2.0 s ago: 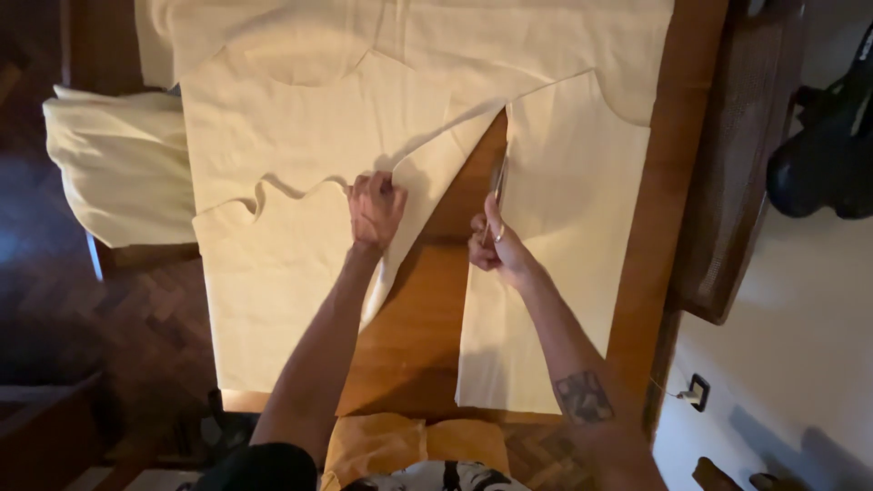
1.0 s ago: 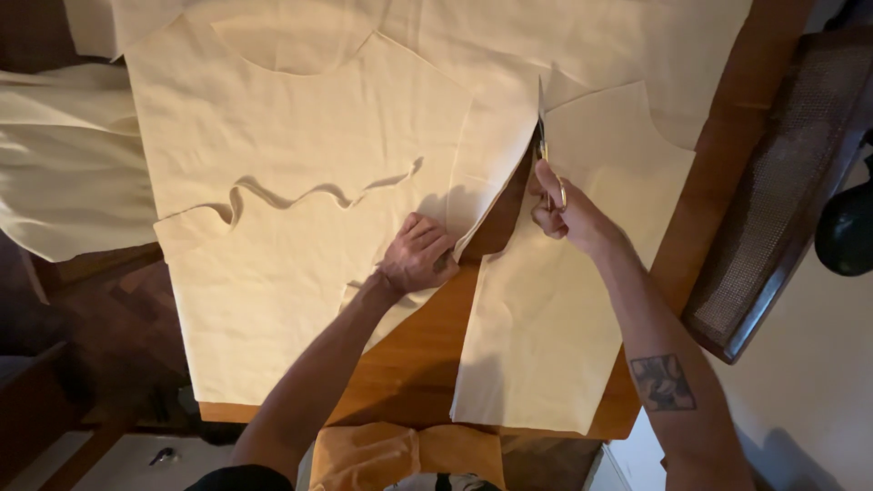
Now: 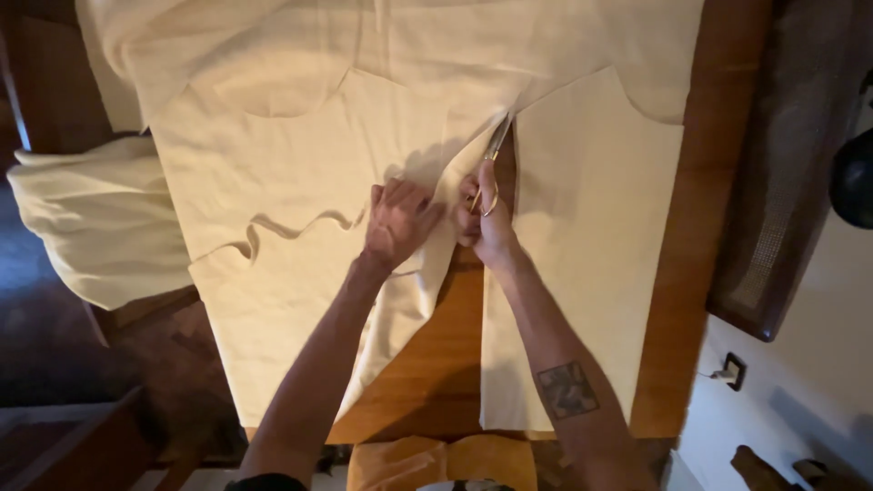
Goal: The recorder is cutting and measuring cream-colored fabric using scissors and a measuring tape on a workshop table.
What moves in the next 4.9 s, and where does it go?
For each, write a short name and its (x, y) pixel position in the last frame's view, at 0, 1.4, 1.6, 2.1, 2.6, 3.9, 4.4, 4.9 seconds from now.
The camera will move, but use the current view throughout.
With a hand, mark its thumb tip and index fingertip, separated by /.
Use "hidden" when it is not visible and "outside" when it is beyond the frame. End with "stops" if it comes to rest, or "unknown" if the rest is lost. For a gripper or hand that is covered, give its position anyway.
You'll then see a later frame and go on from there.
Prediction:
gold-handled scissors: (491, 164) (479, 135) (480, 134) (487, 130) (496, 125) (500, 113) (505, 115) (514, 109)
large cream fabric sheet: (362, 150) (331, 115) (332, 112) (327, 114) (326, 113) (311, 60) stops
left hand: (440, 210)/(427, 192) (421, 194)/(424, 169) (421, 193)/(423, 171) (418, 194)/(420, 174) (420, 195)/(421, 179) (454, 123)/(442, 51) (461, 126)/(442, 44) (456, 131)/(438, 46)
right hand: (488, 164)/(472, 198) (469, 133)/(448, 163) (467, 132)/(445, 154) (476, 121)/(452, 152) (484, 118)/(459, 148) (487, 110)/(458, 146) (492, 112)/(465, 132) (499, 109)/(473, 124)

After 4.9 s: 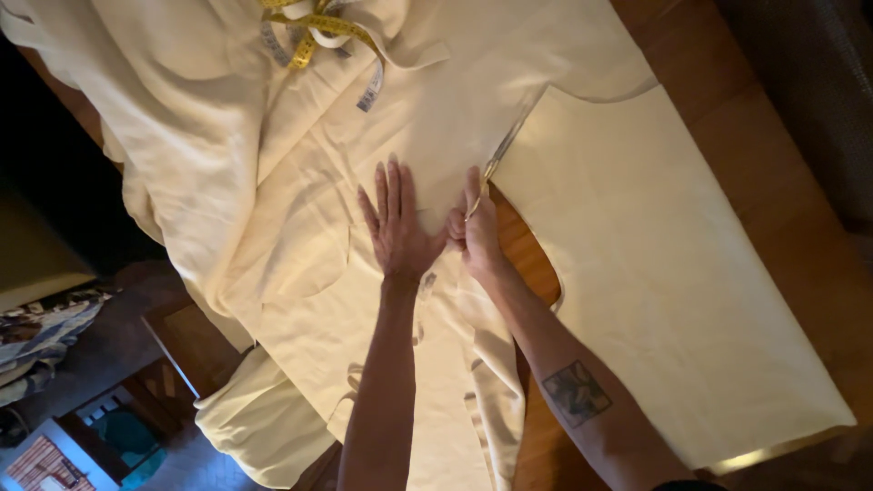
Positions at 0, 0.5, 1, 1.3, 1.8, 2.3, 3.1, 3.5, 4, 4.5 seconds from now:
gold-handled scissors: (491, 166) (495, 158) (500, 148) (505, 143) (514, 136) (521, 127) (632, 410) (852, 457) outside outside
left hand: (454, 215)/(398, 166) (451, 216)/(396, 165) (452, 217)/(396, 166) (450, 220)/(398, 168) (452, 219)/(400, 168) (453, 219)/(400, 167) (456, 216)/(399, 169) (526, 293)/(473, 273) (764, 446)/(721, 424) outside
right hand: (477, 175)/(464, 200) (479, 162)/(473, 197) (490, 152)/(482, 188) (486, 150)/(483, 187) (496, 142)/(493, 178) (504, 131)/(497, 167) (648, 431)/(637, 455) (810, 453)/(803, 465) outside outside

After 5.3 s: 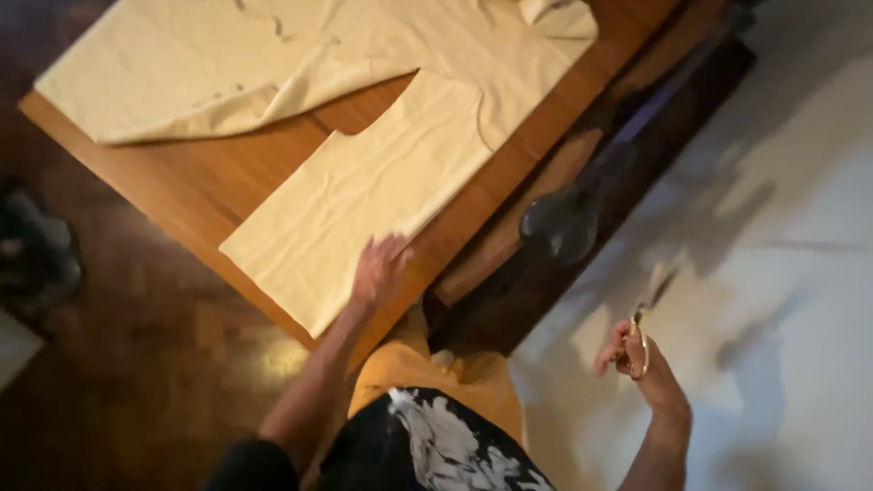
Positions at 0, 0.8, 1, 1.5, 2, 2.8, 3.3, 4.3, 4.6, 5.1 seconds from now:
gold-handled scissors: (640, 321) (436, 3) (425, 7) (450, 21) (508, 35) (498, 161) (482, 152) (478, 144) stops
large cream fabric sheet: (293, 41) (368, 26) (359, 23) (367, 13) (438, 26) (452, 27) stops
folded cream fabric panel: (368, 198) (373, 172) (340, 165) (318, 161) (322, 162) (312, 163) stops
left hand: (409, 254)/(403, 237) (372, 175)/(337, 151) (342, 169)/(306, 146) (315, 163)/(282, 134) (321, 166)/(286, 135) (471, 140)/(446, 114) (451, 128)/(448, 116) stops
right hand: (629, 332)/(613, 342) (423, 21)/(420, 9) (408, 4)/outside (434, 15)/outside (492, 60)/(503, 24) (500, 166)/(512, 188) (482, 159)/(492, 179) (479, 151)/(492, 169) (475, 152)/(489, 168) (473, 150)/(484, 167)

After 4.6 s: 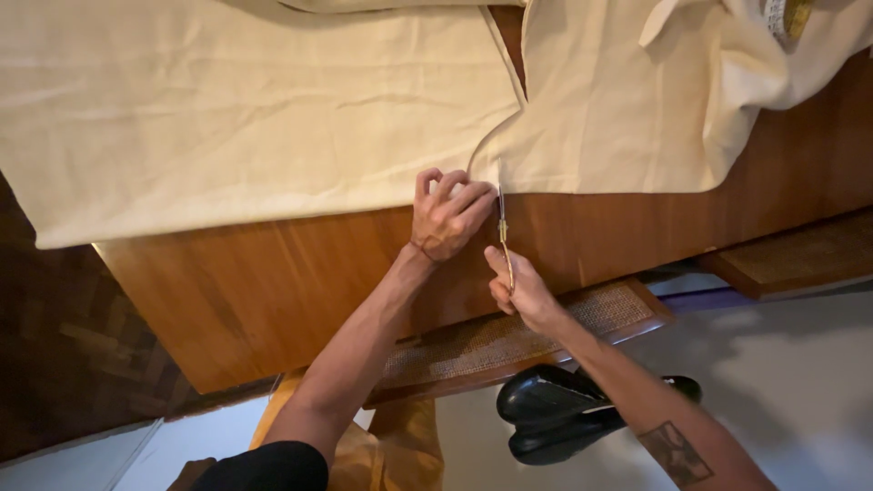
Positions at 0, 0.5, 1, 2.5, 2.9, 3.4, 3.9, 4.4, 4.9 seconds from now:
gold-handled scissors: (503, 232) (500, 225) (498, 210) (487, 185) (487, 181) (484, 174) (486, 161) (486, 156) (493, 148)
left hand: (488, 204)/(490, 192) (489, 201)/(490, 189) (491, 198)/(490, 188) (467, 180)/(459, 151) (460, 177)/(455, 150) (453, 173)/(448, 146) (440, 162)/(435, 136) stops
right hand: (492, 250)/(496, 271) (491, 243)/(491, 264) (491, 227)/(490, 254) (473, 197)/(459, 217) (475, 189)/(453, 211) (471, 178)/(452, 201) (471, 166)/(450, 190) (471, 157)/(446, 176) (478, 152)/(459, 185)

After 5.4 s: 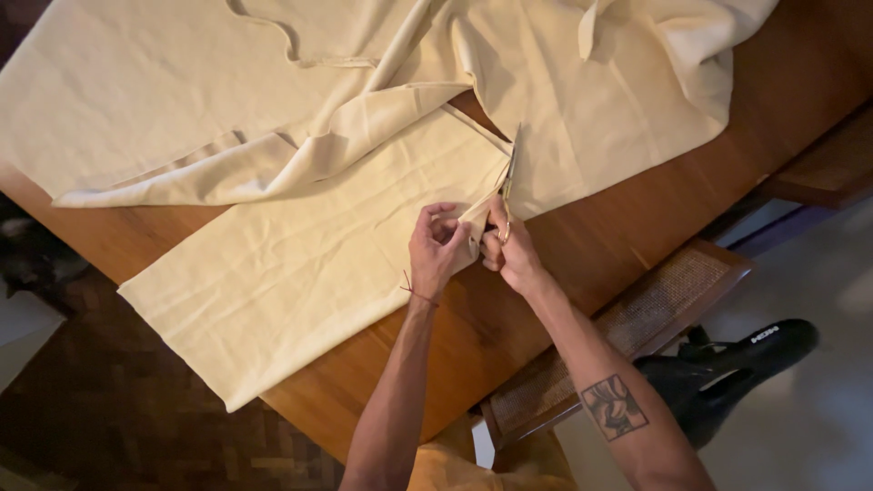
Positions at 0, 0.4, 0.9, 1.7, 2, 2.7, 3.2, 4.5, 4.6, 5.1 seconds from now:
gold-handled scissors: (507, 188) (515, 181) (537, 201) (624, 154) stops
yellow and white measuring tape: hidden hidden hidden outside outside (557, 184) (541, 209) (553, 211) (553, 210) (558, 217)
folded cream fabric panel: (327, 254) (327, 254) (314, 266) (309, 276) (317, 265) stops
left hand: (467, 223)/(453, 208) (466, 224)/(452, 209) (461, 246)/(449, 230) (499, 256)/(483, 199) (499, 258)/(480, 197) (497, 223)/(498, 219) (483, 214)/(483, 204) (487, 210)/(482, 194) (487, 216)/(479, 195) (472, 283)/(477, 275)
right hand: (498, 198)/(499, 229) (513, 196)/(511, 224) (534, 230)/(540, 238) (610, 110)/(621, 116) (588, 2)/outside (505, 250)/(513, 240) (462, 300)/(470, 292) (474, 282)/(496, 284) stops

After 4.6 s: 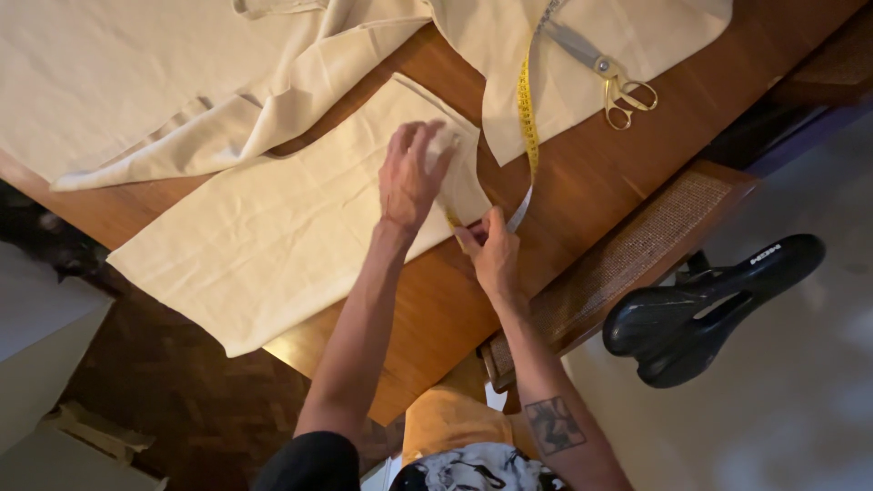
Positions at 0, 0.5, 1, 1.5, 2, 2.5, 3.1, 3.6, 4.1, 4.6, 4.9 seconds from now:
yellow and white measuring tape: (529, 143) (533, 149) (533, 146) (531, 138) (516, 138) (517, 138) (520, 143) (526, 146) (541, 150) (535, 146) (504, 151)
left hand: (456, 156)/(446, 134) (451, 229)/(456, 220) (455, 232)/(458, 225) (460, 166)/(453, 171) (476, 109)/(466, 115) (479, 112)/(469, 118) (477, 118)/(469, 123) (472, 125)/(476, 124) (471, 125)/(473, 123) (475, 125)/(485, 116) (503, 230)/(513, 205)
right hand: (458, 228)/(482, 228) (455, 228)/(485, 227) (459, 229)/(486, 229) (473, 211)/(476, 196) (462, 189)/(468, 168) (460, 190)/(471, 169) (479, 205)/(487, 190) (492, 202)/(500, 188) (499, 210)/(505, 182) (498, 212)/(510, 194) (516, 216)/(539, 197)

